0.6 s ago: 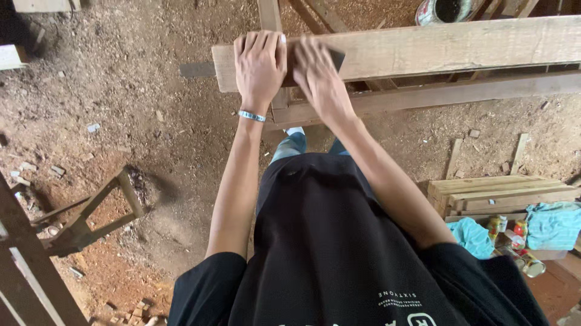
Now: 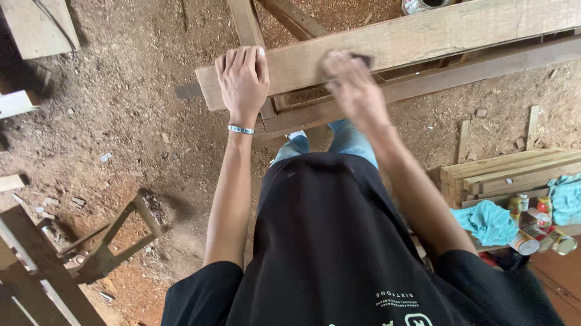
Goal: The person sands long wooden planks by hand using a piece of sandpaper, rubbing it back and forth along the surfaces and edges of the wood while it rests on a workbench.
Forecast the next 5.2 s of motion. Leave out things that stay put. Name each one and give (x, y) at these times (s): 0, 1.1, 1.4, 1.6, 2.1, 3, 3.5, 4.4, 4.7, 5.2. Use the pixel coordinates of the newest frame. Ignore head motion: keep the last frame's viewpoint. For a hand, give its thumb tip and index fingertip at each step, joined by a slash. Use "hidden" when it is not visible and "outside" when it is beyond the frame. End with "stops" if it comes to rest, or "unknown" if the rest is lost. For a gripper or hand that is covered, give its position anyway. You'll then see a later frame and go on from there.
dark sandpaper piece: (350, 66) (380, 59) (349, 63) (381, 56) (382, 57) (383, 55) (383, 60) (391, 63) (409, 41) (399, 54)
right hand: (327, 79)/(326, 52) (344, 63)/(347, 37) (332, 68)/(335, 42) (356, 63)/(359, 38) (361, 63)/(362, 47) (358, 70)/(357, 52) (371, 69)/(367, 45) (377, 68)/(374, 42) (392, 39)/(402, 15) (374, 57)/(380, 33)

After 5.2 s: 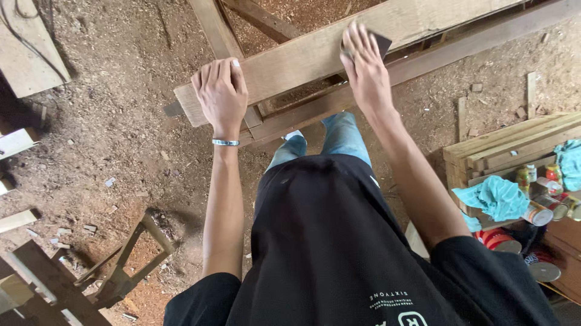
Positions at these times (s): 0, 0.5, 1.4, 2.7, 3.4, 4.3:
dark sandpaper piece: (368, 47) (379, 51) (369, 48) (353, 49) (341, 53) (391, 26)
left hand: (235, 62)/(236, 65) (233, 63)/(233, 65) (226, 64)/(228, 66) (208, 70)/(211, 76) stops
right hand: (343, 53)/(346, 29) (387, 50)/(379, 29) (343, 59)/(348, 32) (332, 67)/(326, 43) (318, 73)/(314, 47) (367, 38)/(364, 18)

